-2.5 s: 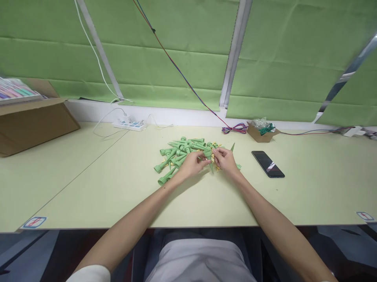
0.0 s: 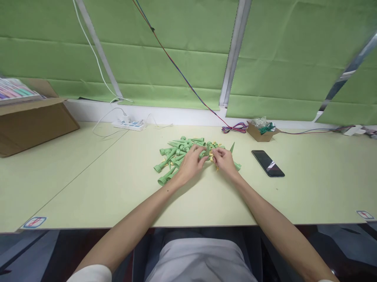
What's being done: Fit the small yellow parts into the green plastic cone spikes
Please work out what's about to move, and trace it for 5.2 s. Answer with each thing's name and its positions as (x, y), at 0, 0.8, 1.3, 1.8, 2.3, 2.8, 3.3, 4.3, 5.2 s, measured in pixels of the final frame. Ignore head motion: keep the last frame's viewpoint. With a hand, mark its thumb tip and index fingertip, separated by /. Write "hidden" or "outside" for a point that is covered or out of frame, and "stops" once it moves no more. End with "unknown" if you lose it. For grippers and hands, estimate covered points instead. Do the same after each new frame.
left hand: (207, 157)/(208, 152) (211, 150)/(211, 163) (212, 162)/(206, 162) (207, 159)/(211, 155) (205, 147)/(203, 160) (210, 150)/(210, 161) (212, 158)/(209, 160) (213, 156)/(208, 148) (213, 155)/(206, 161)

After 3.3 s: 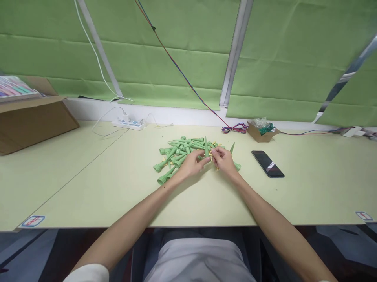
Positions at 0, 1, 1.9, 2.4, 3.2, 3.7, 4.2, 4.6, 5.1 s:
green plastic cone spike: (207, 150) (209, 151) (210, 158) (209, 155) stops
left hand: (212, 158)/(209, 160) (213, 156)/(208, 148) (214, 155)/(206, 161) (211, 159)/(207, 155) (209, 149)/(209, 163) (210, 149)/(210, 160) (213, 155)/(208, 158) (210, 158)/(209, 157) (208, 154)/(206, 152)

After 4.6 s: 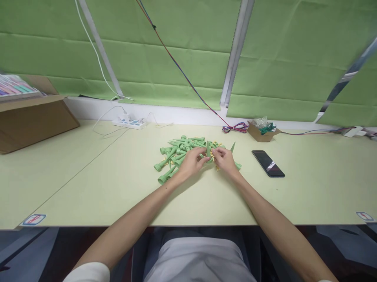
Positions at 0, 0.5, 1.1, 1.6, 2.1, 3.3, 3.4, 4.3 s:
green plastic cone spike: (208, 150) (209, 153) (211, 155) (212, 158) (210, 156) (210, 152) (211, 151) (211, 156)

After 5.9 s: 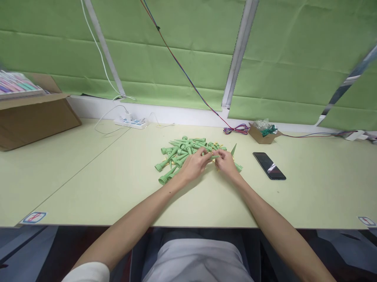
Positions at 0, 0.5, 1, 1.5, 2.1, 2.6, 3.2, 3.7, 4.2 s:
left hand: (210, 160)/(215, 157) (207, 157)/(210, 154) (211, 149)/(209, 162) (215, 154)/(208, 164) (214, 159)/(206, 162) (209, 160)/(208, 157) (205, 160)/(209, 154) (209, 149)/(209, 162) (211, 149)/(210, 159)

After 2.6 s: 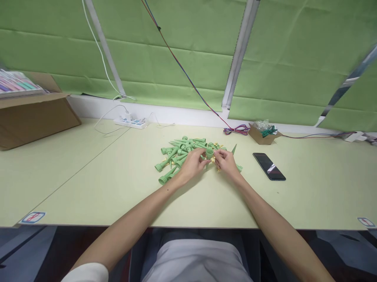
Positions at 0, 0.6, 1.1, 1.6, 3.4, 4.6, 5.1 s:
left hand: (209, 161)/(208, 157) (205, 160)/(209, 154) (209, 150)/(209, 163) (211, 149)/(210, 160) (211, 153)/(207, 162) (214, 161)/(207, 163) (209, 160)/(209, 160)

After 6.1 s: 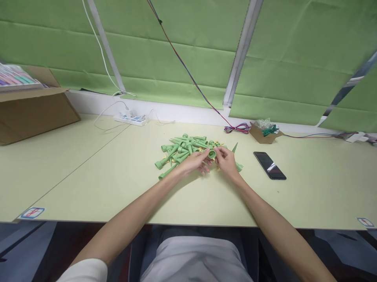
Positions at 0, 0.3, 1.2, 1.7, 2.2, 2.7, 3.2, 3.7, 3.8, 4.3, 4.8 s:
left hand: (213, 147)/(213, 162) (215, 151)/(213, 161) (209, 159)/(210, 157) (208, 158)/(215, 153) (208, 153)/(207, 152) (218, 153)/(211, 163) (219, 159)/(209, 163) (211, 159)/(211, 160) (210, 159)/(213, 158) (210, 148)/(208, 157) (216, 152)/(210, 159)

